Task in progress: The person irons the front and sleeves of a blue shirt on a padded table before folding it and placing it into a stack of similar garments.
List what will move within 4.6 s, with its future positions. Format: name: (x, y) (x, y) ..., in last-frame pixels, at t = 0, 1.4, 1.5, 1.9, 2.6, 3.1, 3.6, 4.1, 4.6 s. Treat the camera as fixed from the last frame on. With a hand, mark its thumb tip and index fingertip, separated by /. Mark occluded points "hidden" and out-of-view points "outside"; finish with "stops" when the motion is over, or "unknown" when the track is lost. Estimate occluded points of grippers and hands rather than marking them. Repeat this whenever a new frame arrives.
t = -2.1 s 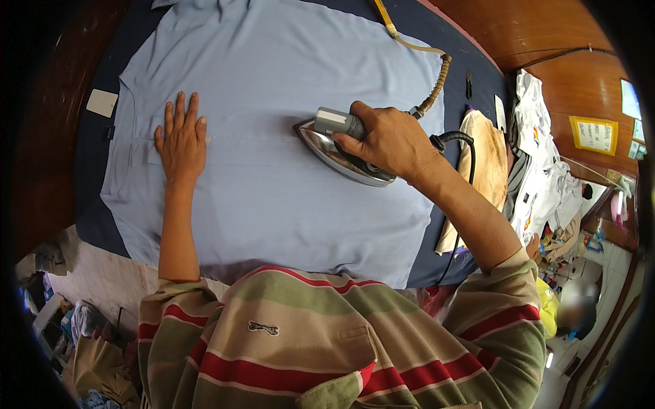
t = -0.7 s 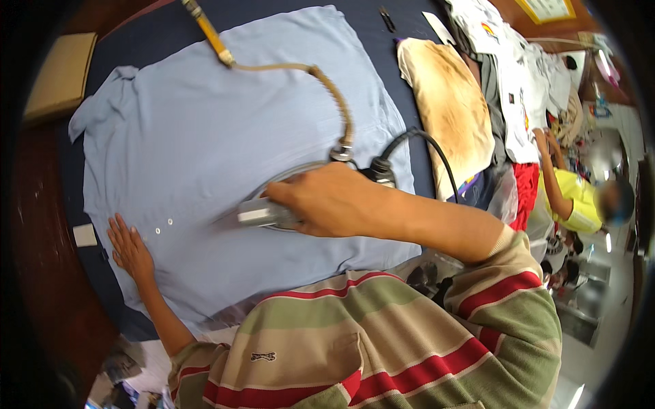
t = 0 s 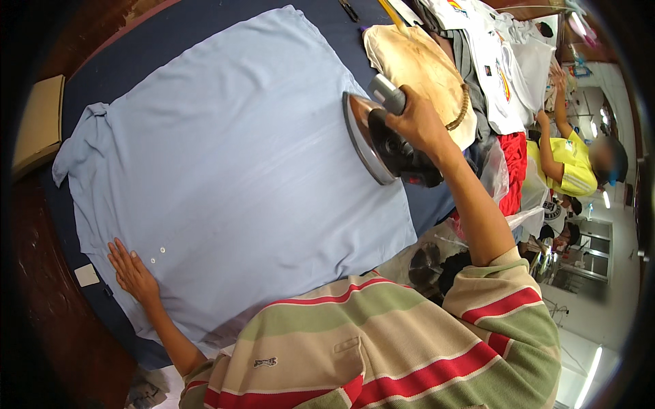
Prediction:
steam iron with grey handle: (389, 141) (346, 130) (347, 130) (359, 148) (394, 149) (418, 170) (431, 152) (354, 107) (356, 115)
left hand: (130, 253)/(116, 239) (129, 257)/(113, 242) (128, 258)/(113, 243) (128, 258)/(113, 243) (124, 256)/(111, 240) (335, 139)/(340, 121) (351, 141)/(347, 110) (375, 176)/(369, 147) (365, 173)/(356, 151)
right hand: (391, 114)/(398, 96) (360, 141)/(339, 124) (363, 146)/(343, 130) (384, 168)/(359, 150) (406, 146)/(407, 119) (419, 153)/(431, 132) (434, 128)/(444, 119) (336, 101)/(334, 72) (343, 117)/(333, 95)

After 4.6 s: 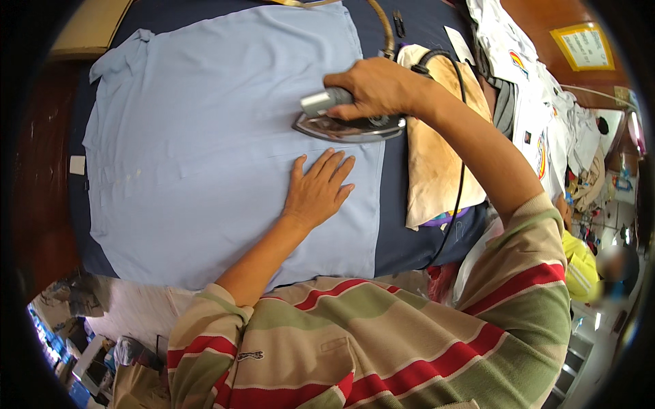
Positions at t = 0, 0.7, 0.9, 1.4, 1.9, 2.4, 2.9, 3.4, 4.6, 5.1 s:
steam iron with grey handle: (350, 117) (359, 136) (361, 137) (335, 137) (279, 135) (265, 135) (305, 127) (311, 175) (333, 78) (329, 68)
left hand: (347, 185)/(346, 159) (132, 163)/(118, 156) unknown
right hand: (333, 113)/(336, 91) (367, 160)/(356, 135) (367, 158)/(361, 133) (333, 146)/(338, 120) (262, 136)/(271, 110) (240, 135)/(255, 111) (291, 132)/(296, 107) (309, 198)/(304, 169) (319, 51)/(327, 29) (303, 42)/(302, 23)

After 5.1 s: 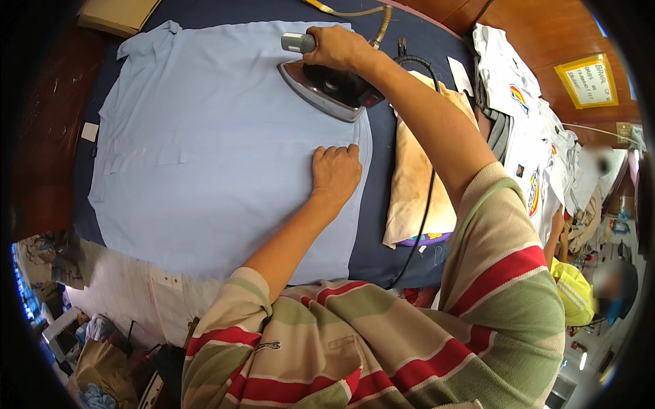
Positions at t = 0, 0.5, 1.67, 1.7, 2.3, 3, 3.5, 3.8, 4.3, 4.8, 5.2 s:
steam iron with grey handle: (327, 84) (336, 70) (298, 89) (291, 89) (248, 121) (413, 143) (174, 96) (118, 128) (110, 145) (101, 164) (102, 167)
left hand: (352, 160)/(348, 160) (363, 161)/(361, 158) (149, 187)/(137, 178) (133, 197)/(122, 192) (103, 214)/(99, 210) (125, 172)/(124, 169) (185, 168)/(185, 156) (202, 160)/(206, 152) (209, 157)/(209, 150) (208, 162)/(207, 154) (207, 161)/(204, 156)
right hand: (306, 57)/(309, 41) (312, 46)/(309, 26) (282, 64)/(285, 43) (275, 64)/(279, 42) (240, 97)/(256, 74) (415, 113)/(435, 91) (150, 79)/(178, 53) (99, 124)/(111, 102) (105, 150)/(104, 138) (95, 178)/(95, 169) (101, 177)/(98, 170)

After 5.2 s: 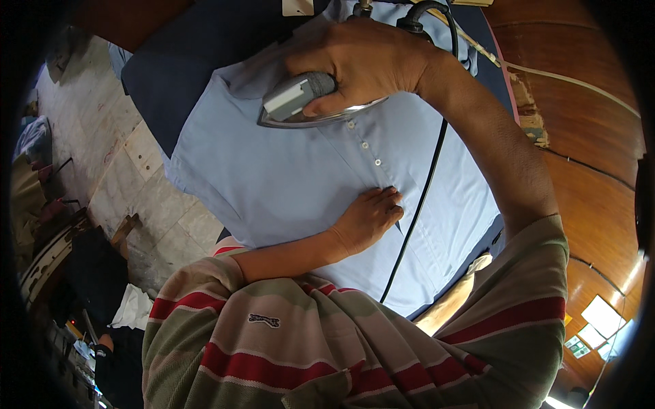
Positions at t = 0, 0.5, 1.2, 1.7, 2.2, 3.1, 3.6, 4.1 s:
steam iron with grey handle: (322, 97) (336, 71) (396, 99) (469, 269) (465, 295) hidden hidden hidden
light blue shirt: (348, 174) (348, 174) (348, 174) (348, 174) (348, 174) (357, 157) (171, 178) hidden
left hand: (392, 216)/(395, 212) (391, 215)/(395, 212) (392, 225)/(398, 218) (221, 114)/(225, 99) (211, 216)/(209, 210) (266, 255)/(269, 253) (68, 260)/(65, 245) unknown
right hand: (309, 108)/(299, 78) (339, 62)/(335, 30) (410, 96)/(413, 71) (482, 267)/(494, 255) (490, 288)/(498, 291) (471, 106)/(469, 104) unknown

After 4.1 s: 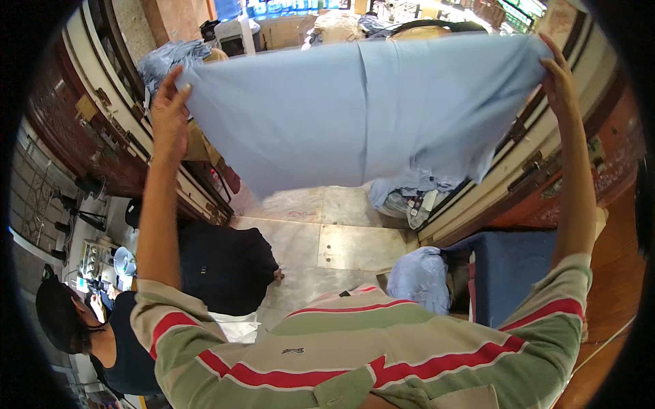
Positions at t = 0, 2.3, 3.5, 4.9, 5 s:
light blue shirt: (363, 112) (143, 24) (150, 94) hidden hidden
left hand: (189, 87)/(182, 69) (150, 21)/(139, 20) (148, 67)/(145, 66) (395, 239)/(400, 246) (404, 258)/(414, 264)
right hand: (543, 58)/(537, 36) (161, 12)/(158, 12) (227, 21)/(228, 21) (296, 212)/(299, 216) (296, 229)/(299, 233)

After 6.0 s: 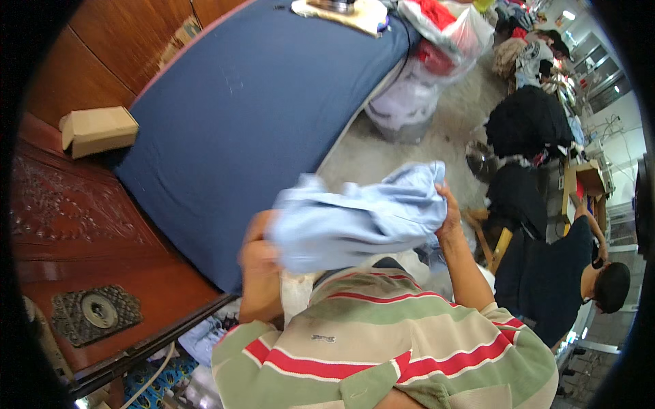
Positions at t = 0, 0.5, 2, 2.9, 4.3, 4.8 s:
light blue shirt: (358, 217) (249, 96) (257, 104) (247, 83) (230, 54) (223, 39)
left hand: (257, 259)/(280, 221) (219, 134)/(195, 132) (247, 137)/(227, 142) (60, 137)/(62, 114) unknown
right hand: (437, 186)/(425, 172) (306, 133)/(287, 119) (283, 96)/(270, 91) (277, 53)/(271, 55) unknown

